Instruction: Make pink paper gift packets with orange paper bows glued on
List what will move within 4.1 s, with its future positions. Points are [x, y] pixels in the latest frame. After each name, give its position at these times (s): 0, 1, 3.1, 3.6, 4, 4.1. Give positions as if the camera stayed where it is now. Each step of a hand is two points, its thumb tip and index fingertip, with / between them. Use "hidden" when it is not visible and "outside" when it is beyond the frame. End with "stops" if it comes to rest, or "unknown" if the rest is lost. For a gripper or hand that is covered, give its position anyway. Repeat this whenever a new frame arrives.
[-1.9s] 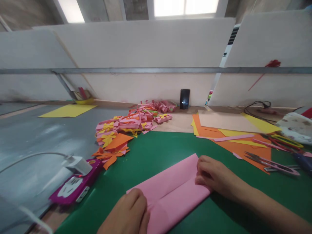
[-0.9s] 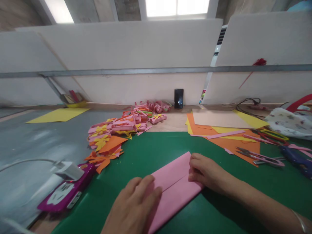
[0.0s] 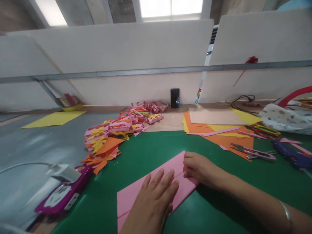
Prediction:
pink paper sheet: [161, 182] [159, 184] [160, 191] [161, 188] [159, 191] [159, 191]
left hand: [167, 203]/[179, 184] [177, 220]/[183, 187] unknown
right hand: [186, 171]/[190, 175] [183, 191]/[185, 166] [193, 189]/[178, 158] [190, 227]/[171, 208] [203, 201]/[187, 191] [192, 202]/[179, 191]

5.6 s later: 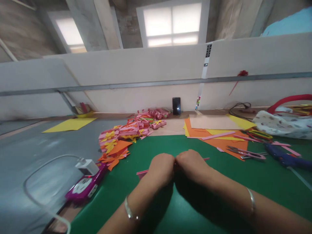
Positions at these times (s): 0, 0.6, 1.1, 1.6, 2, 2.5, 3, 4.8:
pink paper sheet: [175, 166] [176, 152] [175, 130] [178, 161] [162, 159] [167, 144] [175, 157] [173, 127]
left hand: [171, 167]/[171, 172] [156, 160]/[159, 163] [149, 131]/[152, 132] [173, 139]/[175, 138] [139, 124]/[143, 123] [169, 135]/[168, 136] [170, 149]/[171, 141] [162, 141]/[161, 135]
right hand: [181, 164]/[182, 168] [202, 152]/[197, 156] [195, 153]/[199, 155] [174, 158]/[173, 167] [171, 175]/[172, 177] [172, 163]/[174, 164] [177, 150]/[175, 143] [193, 131]/[194, 131]

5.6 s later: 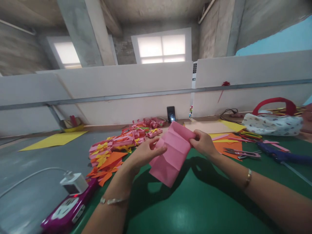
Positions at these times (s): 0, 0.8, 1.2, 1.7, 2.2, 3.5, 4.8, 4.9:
pink paper sheet: [172, 153] [176, 159] [177, 157] [178, 157] [175, 171] [178, 172] [173, 174] [174, 173]
right hand: [192, 140]/[195, 141] [189, 137]/[187, 133] [189, 136]/[193, 136] [191, 132]/[194, 135] [187, 150]/[188, 155] [180, 158]/[182, 159] stops

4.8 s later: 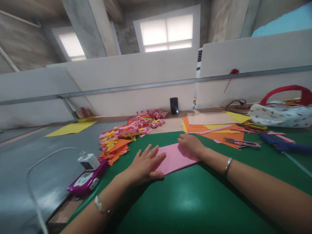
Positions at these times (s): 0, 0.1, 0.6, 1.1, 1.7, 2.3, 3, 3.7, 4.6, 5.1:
pink paper sheet: [172, 159] [173, 158] [172, 157] [178, 157] [171, 157] [175, 158] [180, 166] [166, 164] [169, 167] [173, 174]
left hand: [167, 178]/[166, 154] [175, 175]/[174, 154] [186, 197]/[183, 170] [179, 162]/[179, 151] [170, 164]/[169, 152] [169, 166]/[168, 153] [174, 164]/[171, 150] [167, 147]/[164, 154] [169, 153]/[165, 157] [174, 146]/[166, 155]
right hand: [182, 145]/[182, 146] [181, 145]/[182, 146] [182, 144]/[182, 145] [180, 147]/[181, 144] [180, 153]/[178, 152] [182, 143]/[182, 140] [190, 156]/[189, 150] [181, 134]/[184, 140] [181, 132]/[181, 135] [177, 143]/[177, 145]

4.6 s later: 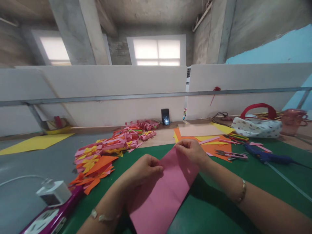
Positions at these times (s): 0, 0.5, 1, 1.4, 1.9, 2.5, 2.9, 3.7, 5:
pink paper sheet: [163, 190] [168, 200] [161, 201] [170, 189] [179, 188] [181, 193] [179, 211] [154, 173] [163, 143]
left hand: [164, 172]/[158, 178] [169, 164]/[160, 175] [163, 155]/[159, 165] [153, 148]/[153, 158] [156, 149]/[158, 156] [165, 161]/[159, 164] [166, 164]/[162, 173] [138, 157]/[135, 157] [138, 152]/[145, 148]
right hand: [175, 147]/[175, 150] [172, 159]/[171, 162] [173, 167]/[174, 168] [173, 148]/[177, 154] [176, 142]/[181, 151] [169, 155]/[177, 162] [166, 177]/[179, 177] [178, 153]/[175, 153] [190, 144]/[189, 147]

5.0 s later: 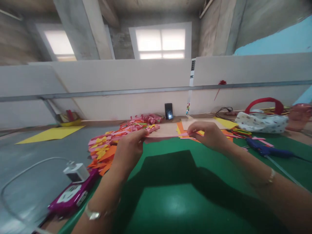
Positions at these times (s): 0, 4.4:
pink paper sheet: [167, 135] [178, 184]
right hand: [192, 136]/[190, 138] [206, 202]/[196, 200]

